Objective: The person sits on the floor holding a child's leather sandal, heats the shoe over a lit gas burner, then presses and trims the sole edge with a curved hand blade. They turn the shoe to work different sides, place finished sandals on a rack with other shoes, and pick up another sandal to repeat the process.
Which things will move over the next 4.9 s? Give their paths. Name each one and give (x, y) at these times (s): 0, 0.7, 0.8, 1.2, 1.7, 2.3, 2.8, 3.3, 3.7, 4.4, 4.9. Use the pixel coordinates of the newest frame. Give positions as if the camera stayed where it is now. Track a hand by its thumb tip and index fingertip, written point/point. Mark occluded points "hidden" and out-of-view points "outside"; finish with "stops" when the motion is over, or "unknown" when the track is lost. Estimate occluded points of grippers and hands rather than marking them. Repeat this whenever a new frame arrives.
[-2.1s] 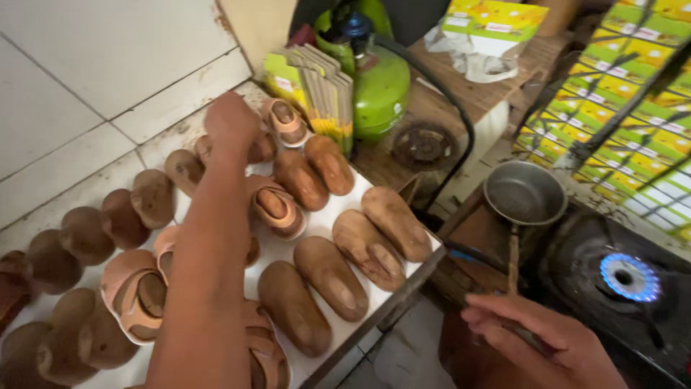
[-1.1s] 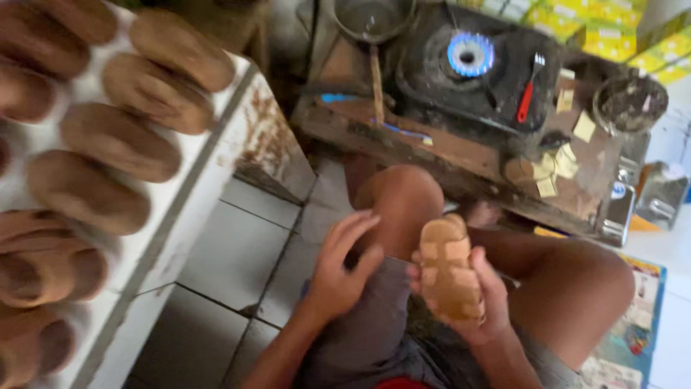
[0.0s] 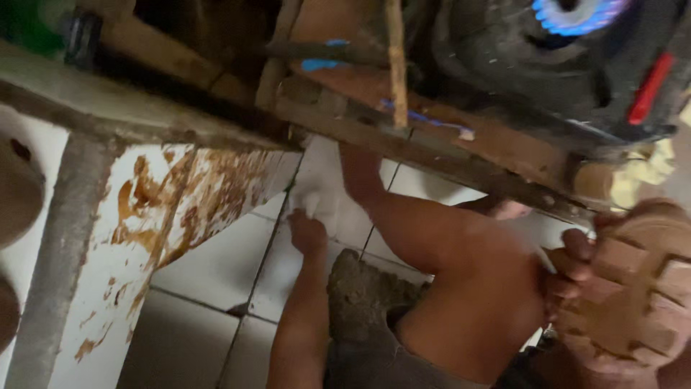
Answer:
tan leather child's sandal on a wooden last: (632, 290) (637, 266) (672, 274) (647, 265) (641, 249) (623, 248) (672, 200) outside outside outside (677, 245)
white rubber sole: (306, 203) (310, 207) (325, 207) outside outside outside outside (559, 122) (491, 161) (520, 167) (522, 203)
left hand: (309, 210)/(298, 198) (304, 206)/(309, 189) (317, 207)/(325, 173) outside outside outside (544, 23)/outside (581, 75)/(573, 38) (447, 103)/(514, 102) (480, 99)/(551, 111) (498, 149)/(542, 102)
right hand: (666, 252)/(606, 235) outside/(637, 201) outside outside/(676, 209) outside/(666, 197) outside/(646, 190) outside outside outside outside outside/(684, 174)

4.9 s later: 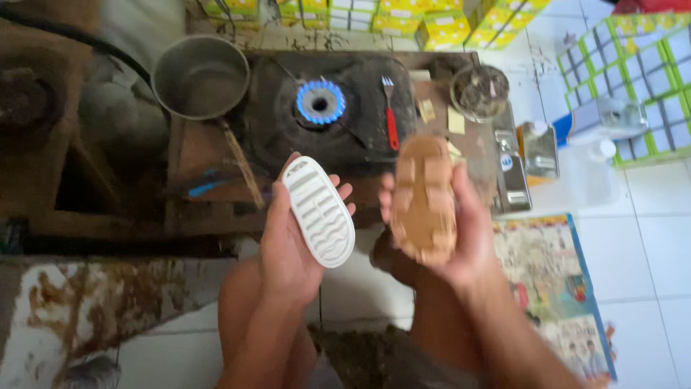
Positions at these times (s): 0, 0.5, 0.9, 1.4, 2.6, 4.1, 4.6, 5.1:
tan leather child's sandal on a wooden last: (423, 200) (431, 337) (399, 353) (388, 351) outside outside outside outside
white rubber sole: (318, 212) (372, 332) (363, 339) (356, 339) (372, 377) outside outside outside
left hand: (275, 188)/(301, 157) (337, 315)/(358, 266) (344, 347)/(361, 293) (340, 339)/(353, 296) outside/(374, 355) outside outside outside/(334, 354)
right hand: (464, 165)/(404, 162) (424, 364)/(433, 293) outside/(422, 315) (377, 387)/(405, 311) outside/(422, 379) outside outside outside

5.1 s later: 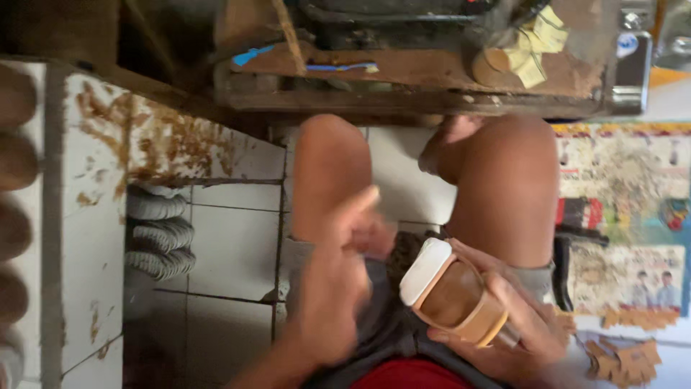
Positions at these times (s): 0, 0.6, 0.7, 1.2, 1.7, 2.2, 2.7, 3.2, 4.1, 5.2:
tan leather child's sandal on a wooden last: (459, 299) (507, 348) (498, 376) (459, 362) (458, 368) (454, 346) (458, 165) (483, 140) (444, 277) (524, 318)
white rubber sole: (425, 272) (475, 307) (468, 342) (443, 317) (447, 325) (451, 298) (472, 193) (479, 167) (482, 268) (515, 274)
left hand: (354, 257)/(370, 196) (438, 382)/(471, 289) outside/(477, 323) (419, 319)/(445, 316) (418, 326)/(449, 324) (447, 347)/(438, 283) (477, 211)/(458, 119) (498, 171)/(494, 108) (434, 265)/(442, 202) (552, 384)/(515, 254)
right hand: (439, 336)/(476, 268) (552, 343)/(552, 285) (523, 382)/(525, 323) (473, 365)/(489, 320) (468, 375)/(490, 329) (489, 383)/(451, 305) (455, 249)/(506, 200) (498, 183)/(521, 147) (462, 331)/(482, 252) (546, 241)/(576, 211)

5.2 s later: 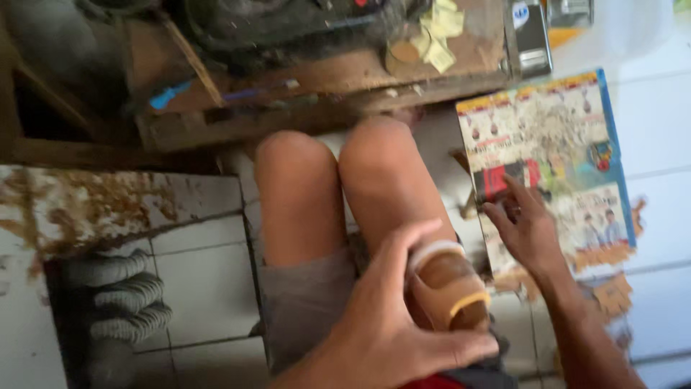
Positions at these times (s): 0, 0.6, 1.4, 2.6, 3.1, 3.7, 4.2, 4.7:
tan leather child's sandal on a wooden last: (449, 292) (369, 276) (354, 252) (374, 268) (366, 265) (420, 299) (445, 292) (371, 257)
white rubber sole: (434, 253) (399, 223) (387, 226) (407, 247) (400, 244) (417, 250) (447, 246) (401, 241)
dark cobbler's hammer with curved blade end: (505, 202) (505, 202) (505, 202) (505, 202) (505, 202) (505, 202) (505, 202) (527, 212)
left hand: (479, 349)/(434, 233) (292, 322)/(331, 220) (363, 291)/(325, 192) (379, 299)/(352, 207) (369, 293)/(345, 209) (399, 328)/(382, 230) (471, 363)/(438, 228) (357, 245)/(369, 196)
right hand: (487, 209)/(506, 175) (495, 203)/(510, 177) (431, 284)/(422, 254) (436, 307)/(429, 285) (434, 308)/(425, 280) (487, 362)/(493, 210) (481, 206)/(510, 162) (513, 205)/(486, 200)

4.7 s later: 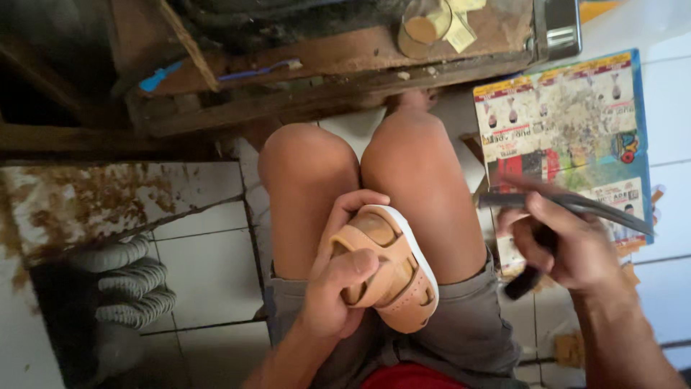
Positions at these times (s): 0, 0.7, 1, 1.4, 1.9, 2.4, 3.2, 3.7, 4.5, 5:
tan leather child's sandal on a wooden last: (383, 270) (383, 262) (381, 261) (385, 263) (380, 256) (430, 348) (406, 279) (397, 266) (392, 263) (389, 257)
white rubber sole: (417, 254) (416, 246) (415, 248) (417, 248) (411, 237) (459, 329) (411, 253) (426, 253) (424, 246) (421, 236)
dark cobbler's hammer with curved blade end: (551, 216) (530, 266) (524, 269) (530, 305) (520, 308) (548, 297) (521, 198) (521, 208) (520, 289) (534, 322)
left hand: (369, 261)/(381, 200) (380, 263)/(396, 214) (363, 252)/(387, 203) (360, 240)/(376, 192) (335, 218)/(362, 184) (392, 373)/(425, 318) (430, 312)/(406, 254) (404, 282)/(406, 246) (404, 255)/(399, 224) (382, 225)/(400, 217)
right hand: (534, 207)/(504, 199) (471, 289)/(448, 261) (473, 294)/(443, 271) (481, 315)/(454, 288) (490, 313)/(453, 285) (534, 295)/(470, 282) (477, 250)/(441, 245) (480, 245)/(443, 227) (455, 295)/(441, 261) (478, 328)/(459, 296)

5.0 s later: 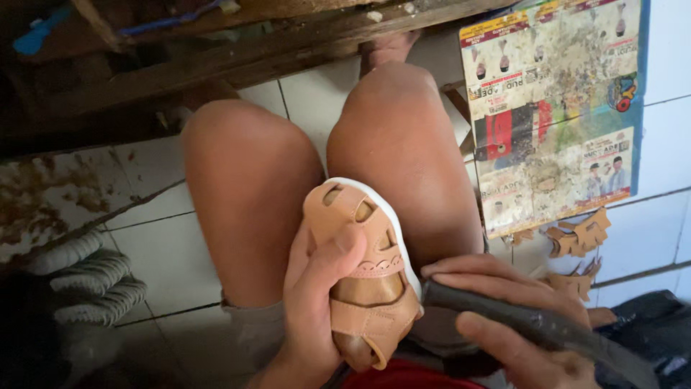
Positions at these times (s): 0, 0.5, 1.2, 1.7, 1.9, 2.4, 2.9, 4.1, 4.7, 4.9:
tan leather child's sandal on a wooden last: (361, 270) (353, 258) (358, 262) (364, 264) (366, 262) (368, 261) (386, 265) (250, 216) outside (349, 376)
white rubber sole: (399, 240) (391, 216) (398, 234) (400, 226) (403, 247) (389, 221) (398, 234) (328, 156) hidden hidden
dark cobbler's hammer with curved blade end: (534, 324) (525, 322) (521, 263) (525, 244) (540, 276) (532, 255) (551, 199) (558, 262) (652, 384) (646, 366)
left hand: (348, 233)/(372, 212) (367, 248)/(361, 211) (359, 252)/(362, 206) (376, 265)/(375, 219) (347, 241)/(372, 210) (398, 288)/(381, 240) (420, 297)/(387, 241) (305, 222)/(204, 85) unknown
right hand: (469, 329)/(446, 290) (452, 319)/(439, 275) (465, 271)/(434, 239) (459, 270)/(424, 237) (476, 289)/(441, 260) (470, 270)/(436, 238) (492, 241)/(444, 221) (546, 263)/(476, 206) outside/(522, 288) (626, 379)/(528, 267)

